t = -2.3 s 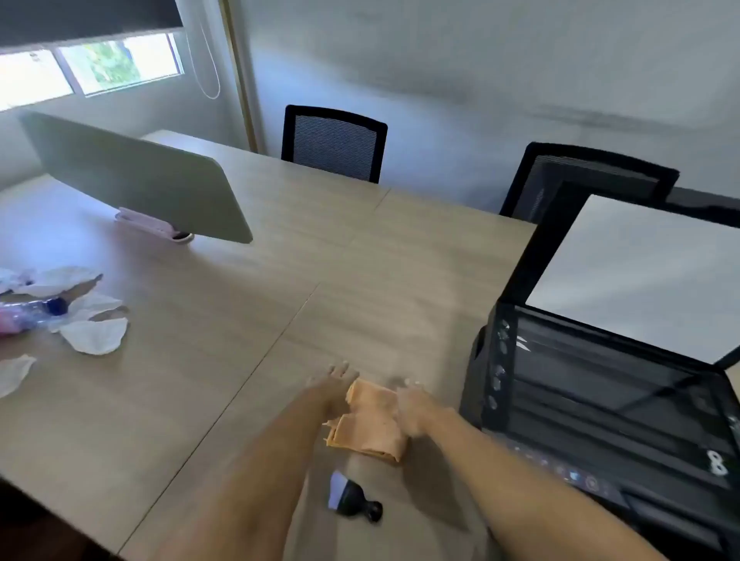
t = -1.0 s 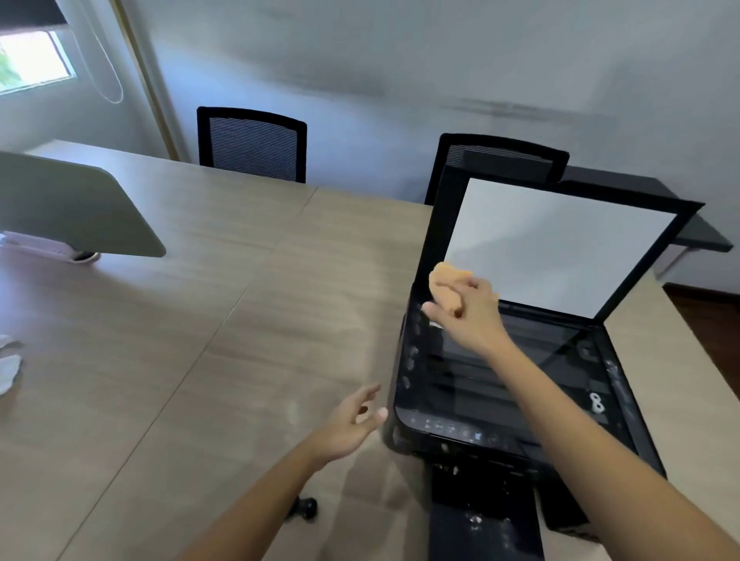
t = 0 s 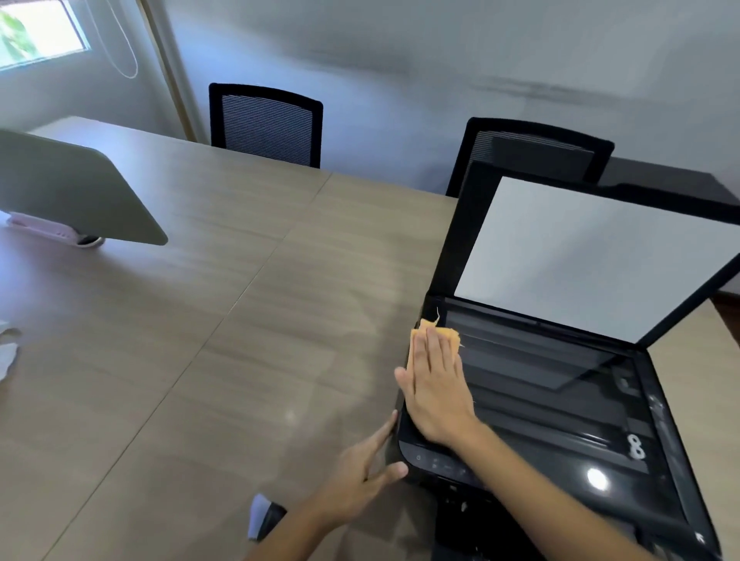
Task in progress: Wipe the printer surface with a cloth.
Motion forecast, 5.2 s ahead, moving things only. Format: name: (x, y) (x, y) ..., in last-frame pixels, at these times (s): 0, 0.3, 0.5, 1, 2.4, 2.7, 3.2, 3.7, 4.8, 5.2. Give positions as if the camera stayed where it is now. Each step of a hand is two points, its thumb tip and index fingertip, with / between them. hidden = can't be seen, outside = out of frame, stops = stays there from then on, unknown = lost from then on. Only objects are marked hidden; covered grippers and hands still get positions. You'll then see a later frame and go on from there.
orange cloth: (435, 347) (441, 314) (430, 368) (435, 372) (532, 439) (570, 462) (729, 445) (650, 407) (649, 526) (623, 513)
left hand: (412, 459)/(396, 407) (411, 459)/(397, 407) (409, 461)/(397, 411) (406, 468)/(391, 418) (386, 436)/(398, 402) (392, 381)/(419, 390) (398, 374)/(396, 391) (394, 379)/(415, 410) (398, 380)/(412, 399) (395, 376)/(397, 389)
right hand: (401, 364)/(424, 328) (409, 325)/(433, 301) (395, 388)/(420, 348) (408, 395)/(429, 352) (508, 484)/(499, 434) (561, 506)/(552, 455) outside (649, 415)/(658, 387) outside/(621, 512) (539, 511)/(549, 460)

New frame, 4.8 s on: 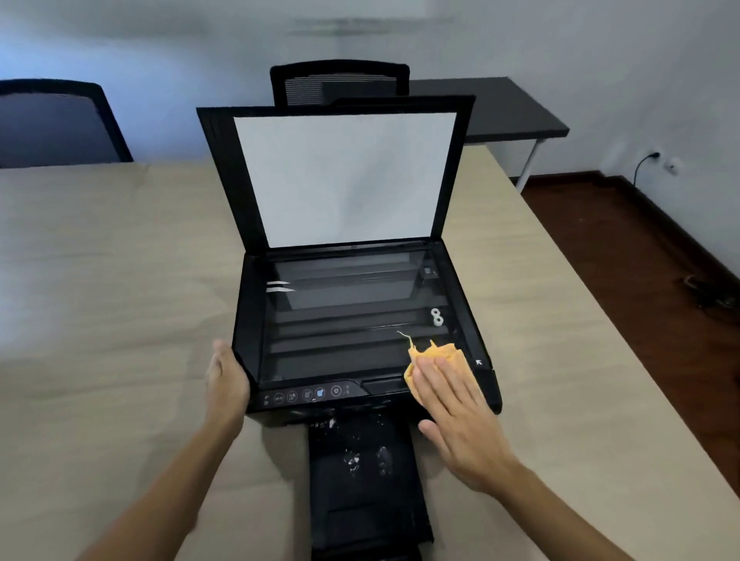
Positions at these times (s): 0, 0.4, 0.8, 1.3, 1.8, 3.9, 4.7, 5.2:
orange cloth: (438, 370) (417, 369) (419, 367) (444, 279) (454, 323) (262, 402) (263, 400) (277, 407)
left hand: (217, 342)/(247, 354) (213, 339)/(237, 351) (213, 337)/(231, 342) (214, 337)/(232, 347) (211, 337)/(230, 345) (220, 388)/(229, 369) (214, 398)/(216, 371) (219, 418)/(279, 409)
right hand: (422, 415)/(421, 369) (353, 397)/(364, 354) (328, 376)/(342, 328) (429, 286)/(444, 266) (467, 345)/(460, 319) (446, 312)/(443, 298) (452, 333)/(455, 300) (450, 331)/(453, 300)

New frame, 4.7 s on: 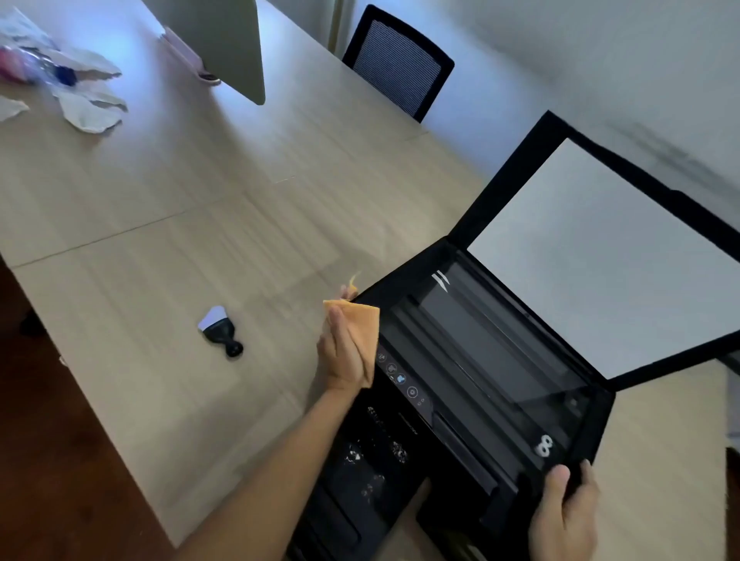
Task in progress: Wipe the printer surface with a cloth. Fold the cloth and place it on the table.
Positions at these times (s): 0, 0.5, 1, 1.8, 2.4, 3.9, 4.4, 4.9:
orange cloth: (357, 339) (360, 355) (475, 496) (451, 530) (479, 464) (317, 373) (262, 266) (264, 208)
left hand: (338, 300)/(351, 287) (324, 316)/(360, 357) (465, 472)/(442, 463) (432, 505)/(420, 500) (483, 451)/(469, 411) (316, 331)/(324, 345) (316, 196)/(291, 209) (255, 122)/(252, 133)
right hand: (563, 476)/(583, 454) (560, 472)/(580, 452) (569, 475)/(585, 455) (564, 471)/(585, 459) (575, 478)/(587, 461) (557, 470)/(595, 474) (286, 274)/(283, 278) (345, 229)/(338, 238)

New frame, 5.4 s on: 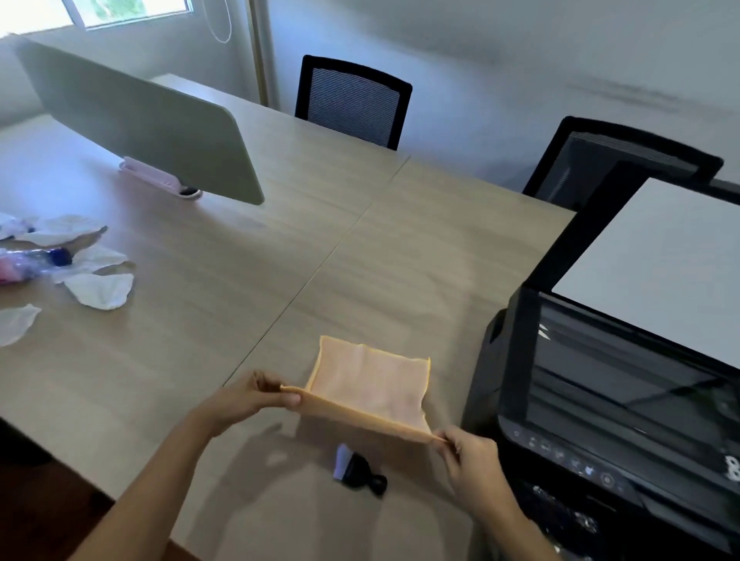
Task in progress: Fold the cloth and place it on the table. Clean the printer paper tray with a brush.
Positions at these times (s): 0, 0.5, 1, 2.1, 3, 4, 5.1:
orange cloth: (365, 390) (372, 402) (357, 394) (396, 411) (387, 407) stops
small black brush with pale bristles: (357, 470) (357, 470) (357, 470) (357, 470) outside outside (557, 543)
left hand: (306, 405)/(302, 405) (343, 367)/(332, 329) (349, 356)/(349, 371) (379, 423)/(390, 388) (448, 520)/(451, 535) outside outside
right hand: (436, 445)/(431, 452) (426, 397)/(437, 393) (386, 384)/(390, 387) (417, 440)/(419, 403) outside outside (571, 555)/(569, 554)

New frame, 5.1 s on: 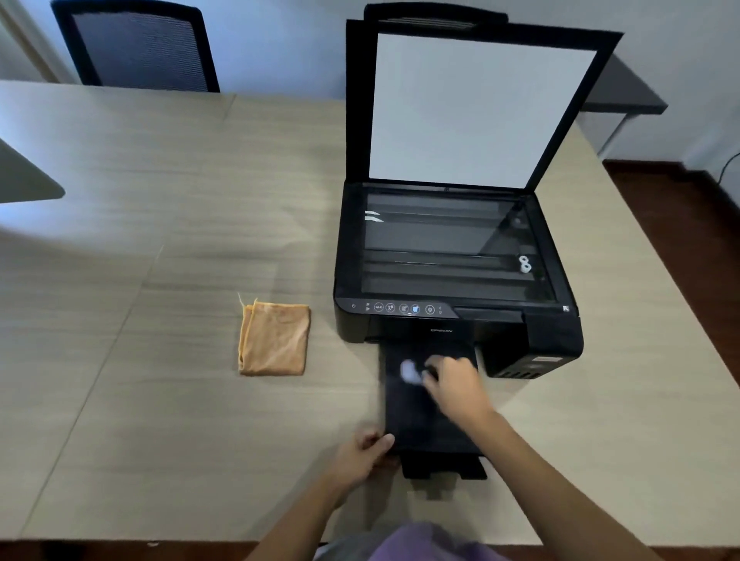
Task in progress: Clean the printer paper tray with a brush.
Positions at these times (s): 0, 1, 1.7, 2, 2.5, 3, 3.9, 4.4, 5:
small black brush with pale bristles: (419, 372) (470, 351) (465, 413) (416, 413) (446, 449) (431, 393) (485, 377) (483, 366) (489, 417)
right hand: (429, 376)/(432, 377) (472, 360)/(472, 357) (465, 409)/(475, 415) (418, 406)/(423, 412) (451, 433)/(453, 442) (435, 389)/(438, 397) (492, 386)/(486, 383) (488, 370)/(490, 371) (493, 413)/(500, 421)

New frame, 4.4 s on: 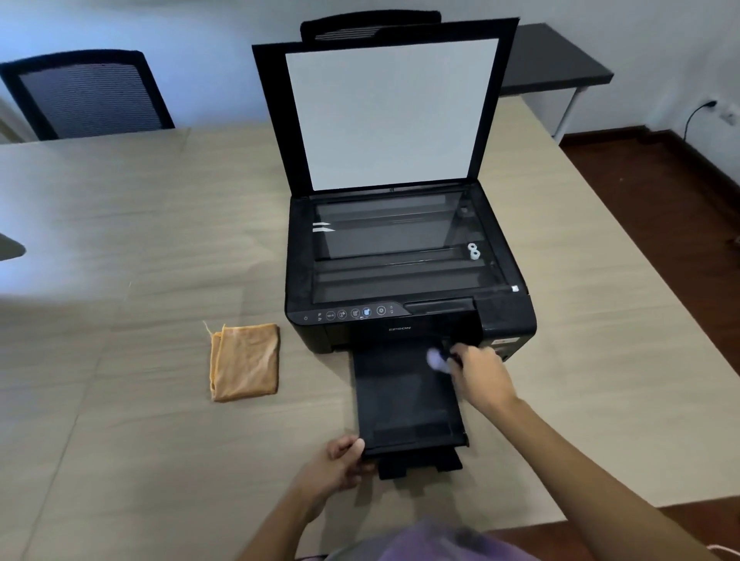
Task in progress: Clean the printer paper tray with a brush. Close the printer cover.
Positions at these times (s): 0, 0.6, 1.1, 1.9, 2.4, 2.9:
small black brush with pale bristles: (445, 359) (456, 409) (457, 413) (253, 440) (236, 442) (236, 442)
left hand: (362, 444)/(372, 449) (365, 444)/(371, 452) (365, 444)/(372, 452) (244, 443)/(244, 436) (213, 374)/(189, 360) (261, 44)/(251, 64)
right hand: (449, 362)/(454, 362) (458, 404)/(468, 411) (459, 407)/(474, 413) (266, 431)/(267, 433) (299, 366)/(305, 370) (545, 10)/outside

